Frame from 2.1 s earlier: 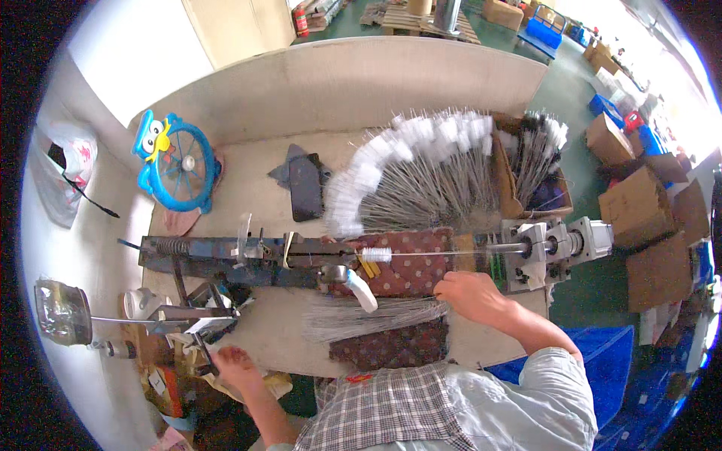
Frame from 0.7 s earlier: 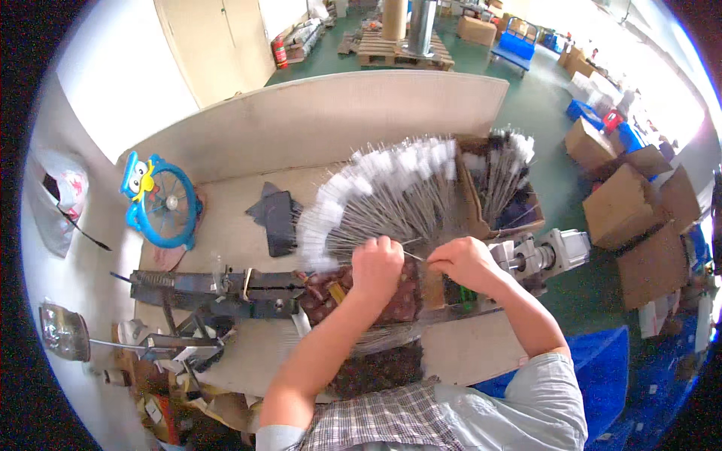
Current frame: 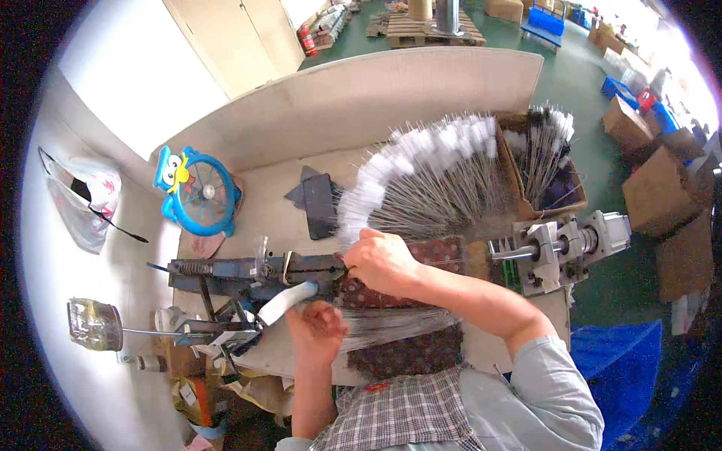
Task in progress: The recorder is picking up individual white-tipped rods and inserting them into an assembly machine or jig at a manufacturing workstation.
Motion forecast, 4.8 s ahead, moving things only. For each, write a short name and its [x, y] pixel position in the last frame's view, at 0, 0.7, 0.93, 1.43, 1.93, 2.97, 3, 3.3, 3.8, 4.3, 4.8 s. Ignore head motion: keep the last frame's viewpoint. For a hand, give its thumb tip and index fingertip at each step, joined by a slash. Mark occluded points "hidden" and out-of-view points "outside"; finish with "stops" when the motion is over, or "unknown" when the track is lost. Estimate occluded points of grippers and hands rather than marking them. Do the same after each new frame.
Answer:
white lever handle: [287, 302] [351, 297] [358, 300] stops
small yellow grooved tool: [377, 278] [376, 279] [376, 285] [394, 300] [408, 265] [379, 269] [378, 271] hidden hidden hidden hidden
tuft of white bristles: hidden hidden hidden [257, 326] [389, 267] [357, 269] [357, 270] [356, 265] [356, 268] stops
left hand: [293, 300]/[318, 310] [372, 298]/[365, 295] [351, 303]/[340, 302] [262, 325]/[269, 325] [390, 277]/[397, 276] [346, 274]/[370, 269] [344, 276]/[367, 268] [357, 273]/[369, 270] [371, 273]/[368, 268] [366, 275]/[371, 269] [368, 274]/[371, 273]
right hand: [358, 273]/[361, 271] [389, 292]/[387, 280] [384, 293]/[382, 280] [408, 299]/[395, 291] [422, 266]/[418, 254] [374, 275]/[372, 256] [372, 277]/[370, 256] [378, 276]/[369, 260] [385, 279]/[376, 264] [391, 278]/[383, 262] [384, 277]/[377, 259]

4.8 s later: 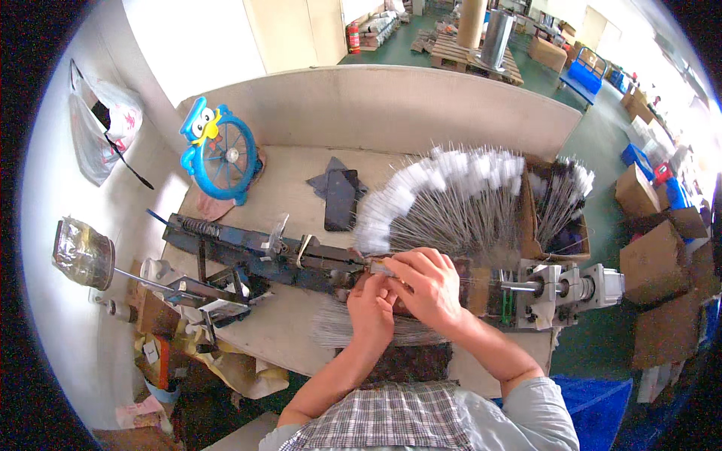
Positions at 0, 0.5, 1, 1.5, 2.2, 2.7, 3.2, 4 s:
white lever handle: [367, 298] [367, 298] [367, 298] [367, 298] [367, 298] [325, 293] stops
wire brush rod: hidden hidden [451, 275] [453, 276] [453, 276] [453, 276] [478, 282] hidden
tuft of white bristles: [380, 268] [377, 266] [392, 269] [399, 268] [399, 268] [399, 268] hidden hidden
left hand: [377, 275]/[380, 275] [381, 273]/[378, 269] [343, 273]/[375, 266] [282, 317]/[289, 314] [262, 324]/[268, 322] [309, 275]/[342, 285] [479, 286]/[482, 274] [413, 329]/[425, 320]
right hand: [394, 281]/[392, 262] [397, 280]/[392, 264] [418, 287]/[415, 279] [434, 327]/[432, 323] [439, 331]/[440, 325] [443, 327]/[445, 319] [444, 320]/[439, 309] [487, 284]/[488, 280]

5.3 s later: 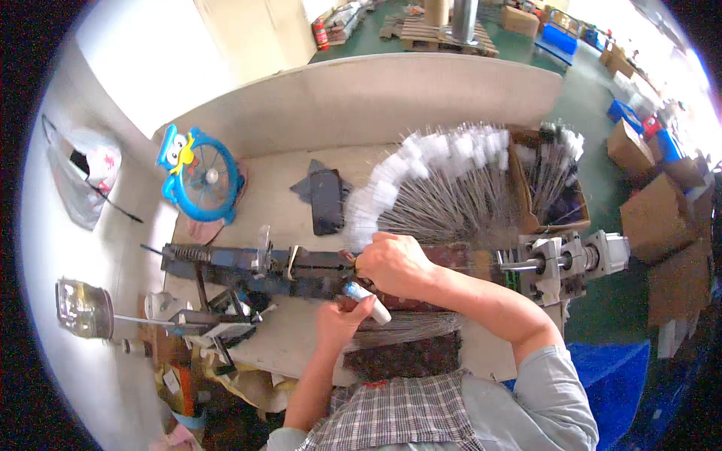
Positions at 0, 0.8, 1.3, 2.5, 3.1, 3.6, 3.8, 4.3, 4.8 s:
small yellow grooved tool: hidden hidden [387, 297] [369, 257] [372, 268] [375, 267] [377, 266] hidden hidden
tuft of white bristles: hidden hidden [259, 314] [378, 266] [369, 268] [370, 268] [375, 266] [366, 270] [368, 271]
left hand: [365, 297]/[364, 307] [343, 300]/[335, 299] [260, 317]/[268, 317] [369, 273]/[376, 274] [348, 273]/[370, 265] [366, 276]/[367, 274] [377, 274]/[376, 269] [369, 275]/[372, 272] [364, 279]/[371, 276]
right hand: [370, 273]/[372, 271] [395, 294]/[391, 289] [408, 298]/[390, 287] [390, 259]/[394, 255] [379, 277]/[382, 257] [389, 282]/[382, 267] [397, 280]/[390, 264] [386, 281]/[380, 265] [384, 277]/[379, 257]

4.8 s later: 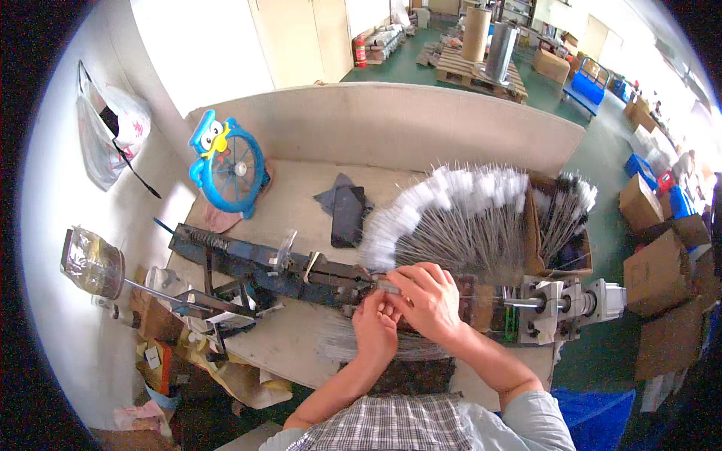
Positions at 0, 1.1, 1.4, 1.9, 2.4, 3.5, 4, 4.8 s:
white lever handle: [375, 317] [375, 317] [375, 317] [375, 317] [375, 317] [375, 317] [375, 317] [325, 306]
wire brush rod: hidden [442, 295] [446, 299] [447, 293] [447, 293] [447, 293] [437, 261] hidden
wire brush rod: hidden hidden hidden hidden hidden [477, 281] [478, 282] [437, 293]
tuft of white bristles: [388, 286] [392, 287] [402, 289] [408, 288] [408, 288] [408, 288] hidden hidden
left hand: [377, 295]/[383, 294] [376, 291]/[387, 283] [352, 291]/[388, 284] [284, 327]/[290, 321] [202, 340]/[210, 339] [402, 354]/[415, 372] [440, 280]/[439, 281] [321, 304]/[338, 305]
right hand: [397, 297]/[396, 276] [420, 301]/[421, 286] [427, 307]/[425, 299] [446, 346]/[441, 341] [451, 339]/[453, 334] [537, 294]/[530, 281] [499, 289]/[494, 279] [377, 286]/[380, 284]

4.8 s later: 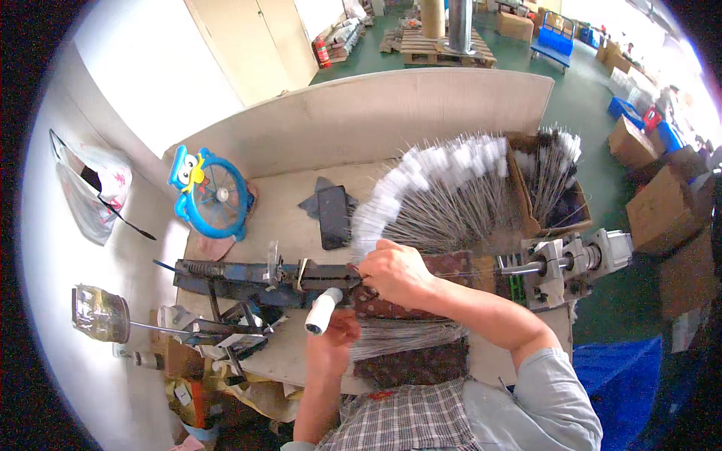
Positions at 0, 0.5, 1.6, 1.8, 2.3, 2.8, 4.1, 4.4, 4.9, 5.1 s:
white lever handle: [323, 310] [375, 308] [369, 310] stops
small yellow grooved tool: hidden hidden [393, 309] [401, 299] [423, 280] hidden [381, 275] [377, 276] hidden hidden
tuft of white bristles: hidden hidden [273, 324] [307, 321] [411, 274] [378, 275] [380, 276] [376, 275] stops
left hand: [320, 308]/[338, 306] [375, 302]/[376, 307] [273, 327]/[279, 329] [305, 327]/[312, 328] [408, 282]/[415, 280] [377, 281]/[385, 282] [381, 283]/[382, 282] [380, 285]/[380, 283] [365, 285]/[376, 280] [360, 282]/[374, 275]
right hand: [369, 280]/[372, 278] [392, 284]/[387, 277] [404, 312]/[396, 301] [419, 302]/[407, 289] [437, 283]/[435, 273] [391, 271]/[395, 267] [405, 289]/[398, 275] [396, 290]/[389, 274] [387, 291]/[379, 275] [385, 289]/[377, 273]

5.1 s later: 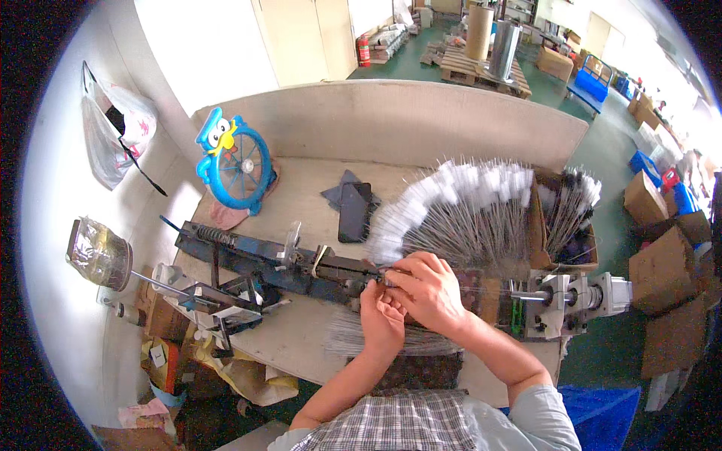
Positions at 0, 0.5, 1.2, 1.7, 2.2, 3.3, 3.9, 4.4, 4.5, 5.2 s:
white lever handle: [376, 310] [376, 310] [376, 310] [376, 310] [376, 310] [376, 310] [403, 309] [348, 301] stops
wire brush rod: hidden hidden hidden hidden [449, 292] [451, 289] [451, 289] [451, 289] [478, 306] hidden
wire brush rod: hidden hidden hidden hidden hidden hidden hidden [514, 254] [501, 257] [434, 296]
tuft of white bristles: [386, 280] [391, 278] [392, 279] [395, 280] [397, 283] [407, 283] [407, 283] [407, 283] hidden hidden
black metal cutter lever: [224, 335] [224, 335] [224, 335] [224, 335] [224, 335] [208, 334] [227, 340] stops
left hand: [372, 282]/[387, 278] [379, 284]/[387, 285] [387, 285]/[390, 283] [396, 286]/[393, 282] [356, 283]/[390, 276] [199, 336]/[213, 336] [405, 295]/[416, 305] [420, 348]/[429, 362] [466, 324]/[468, 315] [381, 333]/[381, 325]
right hand: [396, 293]/[393, 275] [403, 295]/[398, 276] [407, 297]/[406, 279] [410, 296]/[410, 280] [428, 298]/[428, 290] [460, 339]/[462, 337] [465, 344]/[459, 331] [550, 295]/[546, 283] [540, 287]/[532, 277] [425, 304]/[427, 295]

